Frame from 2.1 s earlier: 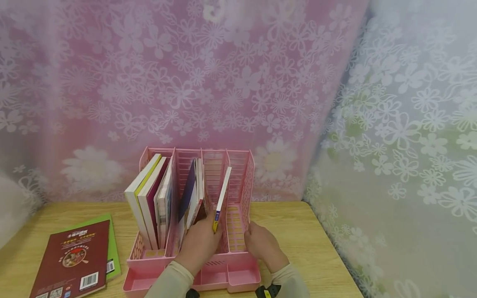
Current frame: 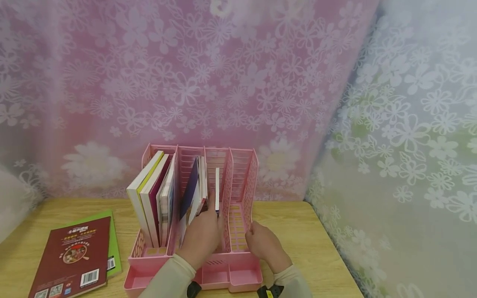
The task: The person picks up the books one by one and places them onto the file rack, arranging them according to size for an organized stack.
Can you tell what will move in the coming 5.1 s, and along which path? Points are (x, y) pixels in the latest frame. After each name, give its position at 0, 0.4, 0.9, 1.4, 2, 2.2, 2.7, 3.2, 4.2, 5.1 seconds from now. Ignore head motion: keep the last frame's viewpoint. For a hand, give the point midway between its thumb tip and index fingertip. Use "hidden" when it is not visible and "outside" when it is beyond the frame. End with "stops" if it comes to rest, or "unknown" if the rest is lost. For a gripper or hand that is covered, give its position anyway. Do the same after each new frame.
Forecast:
yellow and purple book: (218, 200) (220, 198) (220, 203) (212, 201) (223, 196) (224, 196) (224, 197) (226, 195) (226, 192) (221, 200)
left hand: (225, 201) (224, 201) (219, 227) (220, 220) (233, 221) (233, 221) (231, 216) (234, 205) (231, 203) (228, 233)

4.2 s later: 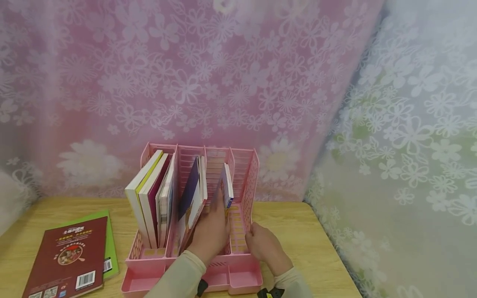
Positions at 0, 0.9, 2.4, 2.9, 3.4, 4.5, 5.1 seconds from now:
yellow and purple book: (227, 193) (221, 201) stops
dark red book: hidden hidden (68, 261) (79, 248) (89, 236) (104, 237) (107, 237)
left hand: (231, 204) (228, 235) (109, 261) unknown

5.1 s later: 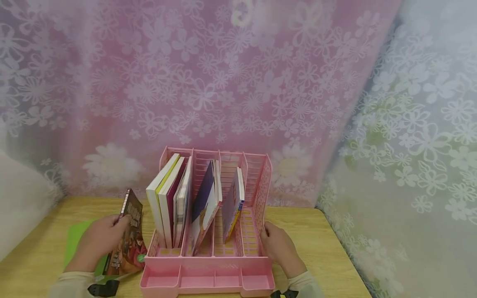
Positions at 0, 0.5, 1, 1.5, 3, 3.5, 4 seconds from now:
dark red book: (127, 234) (121, 190) (126, 209) hidden (115, 207) stops
left hand: (133, 218) (116, 204) (123, 216) unknown

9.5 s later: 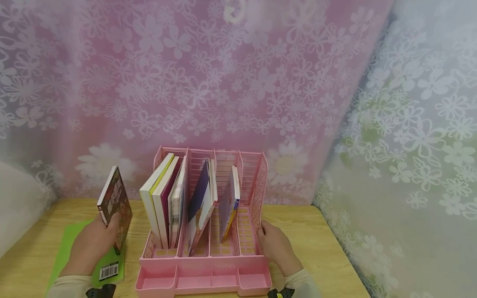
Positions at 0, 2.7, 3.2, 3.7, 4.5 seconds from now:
dark red book: (116, 208) hidden hidden (210, 227) hidden

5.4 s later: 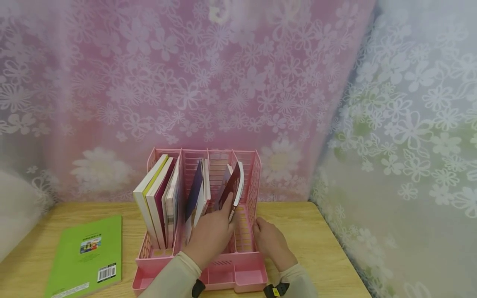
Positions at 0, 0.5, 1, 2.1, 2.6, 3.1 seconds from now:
dark red book: (231, 194) (232, 194) (231, 198) (225, 198) stops
left hand: (240, 204) (243, 202) (237, 210) (233, 213) stops

